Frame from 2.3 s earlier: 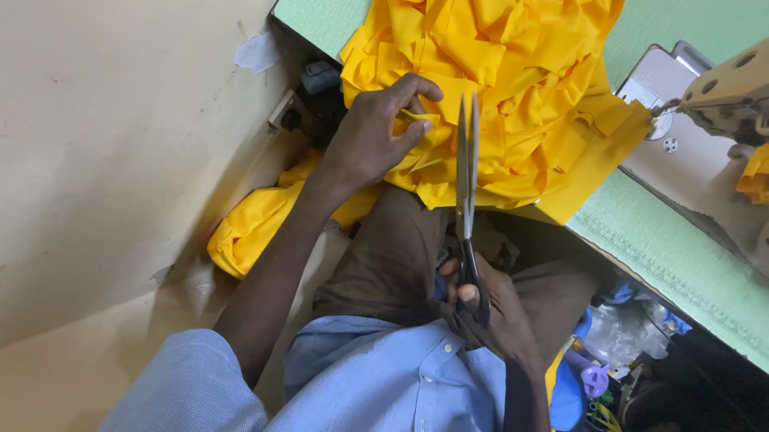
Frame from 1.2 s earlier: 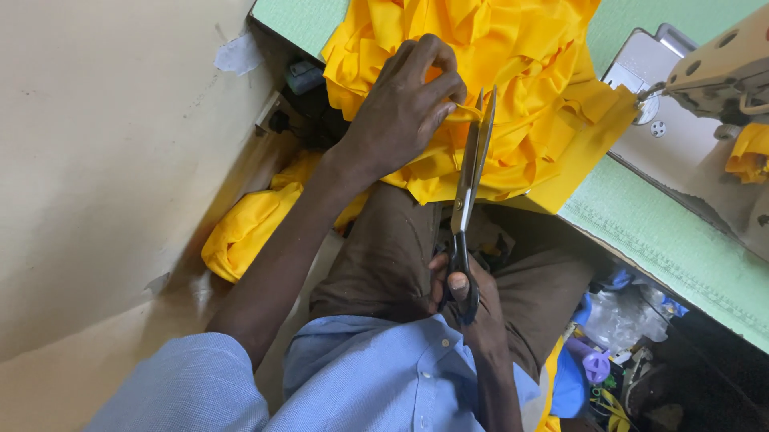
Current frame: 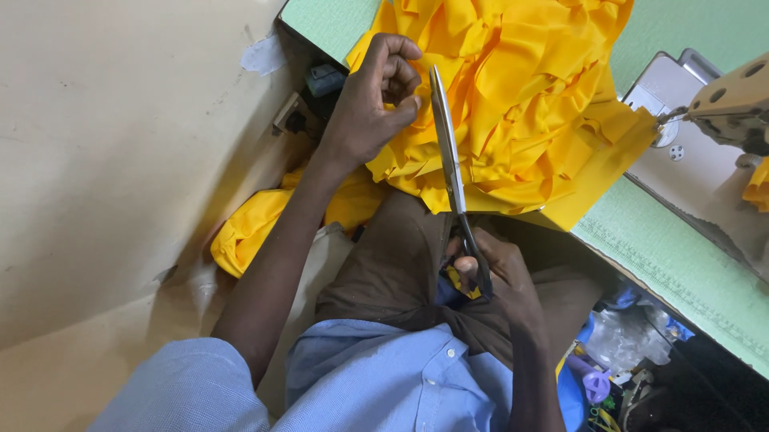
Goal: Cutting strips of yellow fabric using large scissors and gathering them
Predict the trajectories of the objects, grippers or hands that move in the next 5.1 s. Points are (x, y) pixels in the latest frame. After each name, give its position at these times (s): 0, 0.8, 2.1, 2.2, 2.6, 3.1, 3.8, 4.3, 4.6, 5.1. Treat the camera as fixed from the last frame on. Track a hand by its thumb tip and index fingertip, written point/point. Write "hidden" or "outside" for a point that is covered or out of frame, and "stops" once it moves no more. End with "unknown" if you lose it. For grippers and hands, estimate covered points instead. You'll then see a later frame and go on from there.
large black-handled scissors: (457, 192) (468, 196) (455, 203) (454, 200) (451, 201) (459, 193) (476, 195) (525, 223) (542, 223) (540, 226)
pile of yellow fabric strips: (495, 102) (503, 103) (504, 94) (501, 97) (502, 96) (503, 98) (501, 101) (503, 98) (517, 94) (519, 94)
left hand: (416, 99)/(416, 61) (423, 100)/(432, 60) (430, 97)/(447, 17) (422, 98)/(438, 5) (419, 90)/(428, 5) (429, 90)/(441, 5) (436, 53)/(442, 22) (489, 69)/(484, 55) (556, 7)/outside (435, 20)/(430, 16)
right hand: (458, 260)/(450, 260) (461, 260)/(453, 260) (470, 278)/(438, 270) (470, 274)/(444, 267) (468, 277)/(440, 267) (465, 268)/(453, 262) (479, 272)/(463, 261) (537, 304)/(480, 281) (549, 306)/(496, 284) (542, 305)/(492, 286)

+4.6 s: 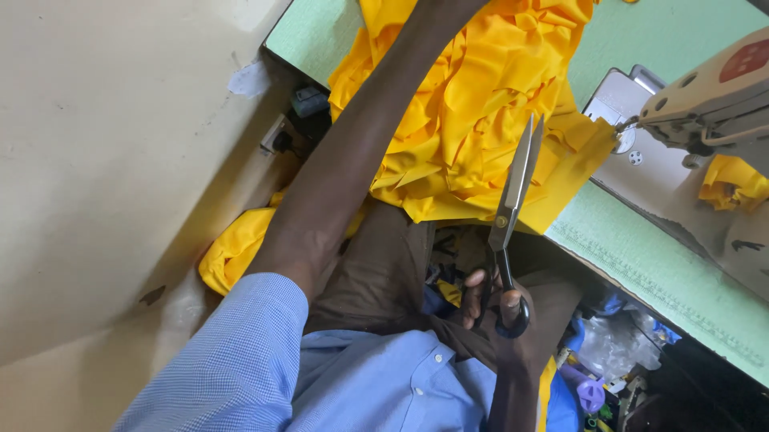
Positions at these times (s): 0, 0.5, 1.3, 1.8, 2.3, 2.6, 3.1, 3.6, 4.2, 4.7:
large black-handled scissors: (505, 222) (504, 225) (405, 199) (449, 204) (470, 221) (419, 203) (412, 182) (444, 188) (484, 196) (405, 209)
pile of yellow fabric strips: (475, 106) (473, 105) (454, 110) (461, 114) (458, 93) (460, 98) (459, 96) (462, 101) (455, 99) (455, 100)
left hand: (500, 29)/(495, 16) (394, 42)/(388, 39) (372, 97)/(369, 51) (436, 90)/(434, 75) (406, 7)/(414, 1) (400, 56)/(401, 57) (375, 86)/(377, 23) (431, 67)/(409, 50) (402, 105)/(412, 104) (381, 102)/(384, 47)
right hand: (514, 297)/(468, 283) (510, 299)/(466, 286) (405, 265)/(398, 268) (449, 264)/(427, 267) (466, 284)/(440, 283) (429, 272)/(407, 272) (421, 249)/(406, 251) (445, 249)/(424, 253) (472, 275)/(447, 267) (418, 281)/(397, 282)

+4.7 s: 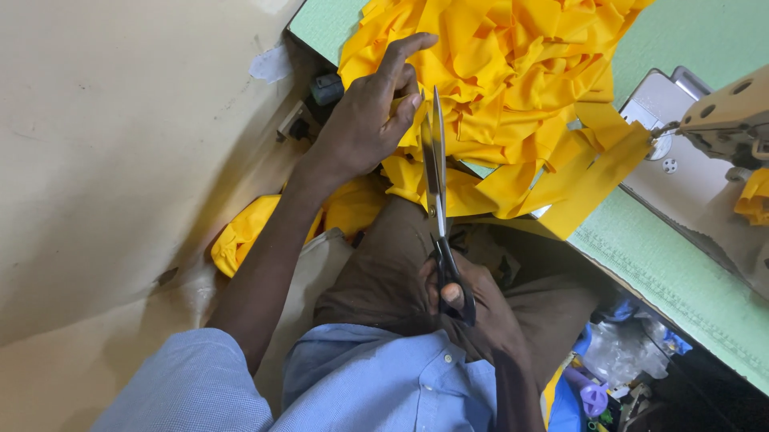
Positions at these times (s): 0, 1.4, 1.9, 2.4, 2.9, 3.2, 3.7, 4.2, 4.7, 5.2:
large black-handled scissors: (437, 210) (472, 226) (441, 195) (470, 195) (458, 199) (453, 195) (455, 193) (502, 207) (576, 210) (427, 219)
pile of yellow fabric strips: (499, 98) (493, 103) (499, 102) (492, 103) (503, 102) (504, 102) (503, 102) (498, 98) (546, 91) (500, 101)
left hand: (418, 96)/(428, 38) (438, 120)/(437, 121) (412, 99)/(415, 101) (461, 118)/(446, 86) (430, 98)/(429, 104) (407, 86)/(409, 90) (406, 82)/(402, 89) (463, 75)/(458, 53) (615, 42)/(571, 56) (391, 83)/(387, 90)
right hand: (450, 288)/(422, 284) (476, 289)/(451, 288) (448, 265)/(429, 265) (470, 254)/(447, 258) (469, 270)/(444, 265) (458, 258)/(449, 258) (457, 258)/(454, 261) (498, 273)/(472, 269) (564, 285)/(516, 270) (447, 290)/(419, 287)

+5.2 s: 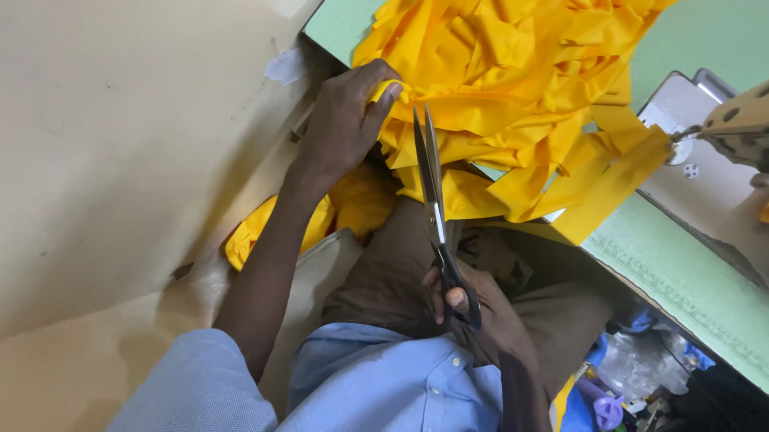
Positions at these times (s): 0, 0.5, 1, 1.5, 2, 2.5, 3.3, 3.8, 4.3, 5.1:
large black-handled scissors: (435, 220) (446, 195) (510, 211) (586, 231) (582, 219) (423, 227) (412, 211) (445, 200) (435, 195) (447, 198)
pile of yellow fabric strips: (511, 102) (506, 101) (506, 102) (514, 97) (523, 91) (508, 105) (501, 104) (512, 106) stops
left hand: (401, 84)/(398, 91) (401, 83)/(401, 90) (466, 82)/(458, 88) unknown
right hand: (452, 291)/(426, 288) (440, 258)/(430, 262) (502, 277)/(475, 272) (573, 298)/(533, 283) (567, 294)/(527, 280) (440, 300)/(416, 298) (428, 288)/(406, 282) (448, 282)/(443, 279) (458, 278)/(424, 266) (456, 282)/(437, 271)

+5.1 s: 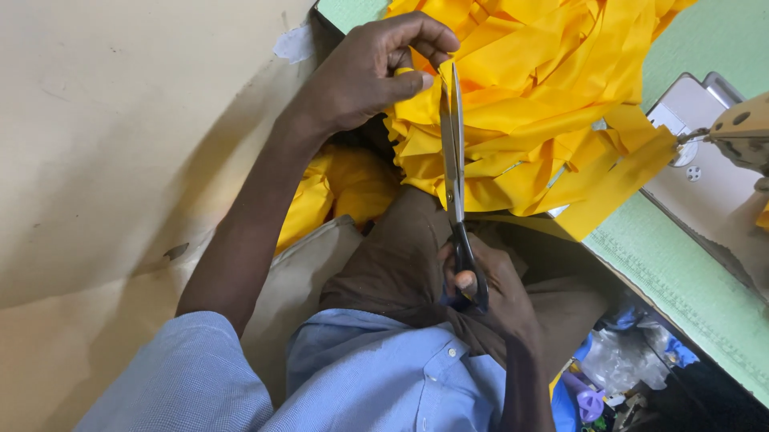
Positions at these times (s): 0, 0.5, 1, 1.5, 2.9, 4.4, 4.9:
large black-handled scissors: (455, 192) (466, 191) (464, 204) (458, 201) (444, 204) (458, 199) (513, 182)
pile of yellow fabric strips: (531, 98) (529, 101) (529, 108) (526, 109) (522, 109) (516, 110) (525, 78)
left hand: (428, 81)/(453, 47) (434, 91)/(462, 79) (443, 95)/(454, 101) (447, 100)/(466, 108) (394, 69)/(422, 35) (408, 112)/(407, 94) outside
right hand: (462, 276)/(440, 265) (468, 275)/(454, 262) (469, 284)/(442, 267) (482, 291)/(429, 263) (460, 280)/(430, 272) (462, 262)/(441, 264) (513, 255)/(471, 248)

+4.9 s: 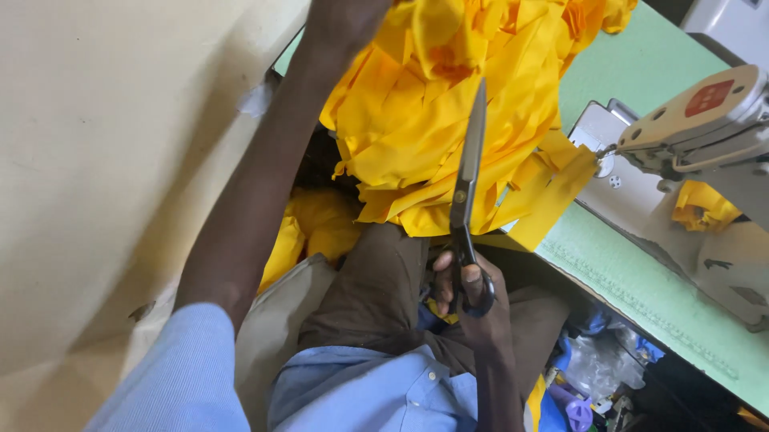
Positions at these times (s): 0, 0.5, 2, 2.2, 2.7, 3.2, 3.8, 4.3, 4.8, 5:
large black-handled scissors: (464, 202) (553, 213) (455, 240) (457, 241) (421, 260) (415, 232) (445, 232) (433, 241) (432, 213) (446, 215)
pile of yellow fabric strips: (457, 114) (474, 107) (454, 143) (449, 145) (457, 148) (456, 145) (455, 145) (454, 141) (459, 136) (460, 137)
left hand: outside/(369, 22) outside/(506, 38) (424, 176)/(413, 158) (438, 189)/(411, 163) (380, 166)/(381, 168) (370, 147)/(367, 150) (420, 167)/(409, 146) (396, 157)/(397, 150) (381, 125)/(376, 128) (412, 124)/(396, 98)
right hand: (473, 266)/(436, 266) (549, 283)/(504, 272) (464, 302)/(433, 298) (466, 305)/(436, 302) (448, 321)/(418, 326) (425, 294)/(425, 297) (453, 287)/(434, 291) (453, 302)/(424, 303) (442, 268)/(438, 273) (457, 271)/(440, 276)

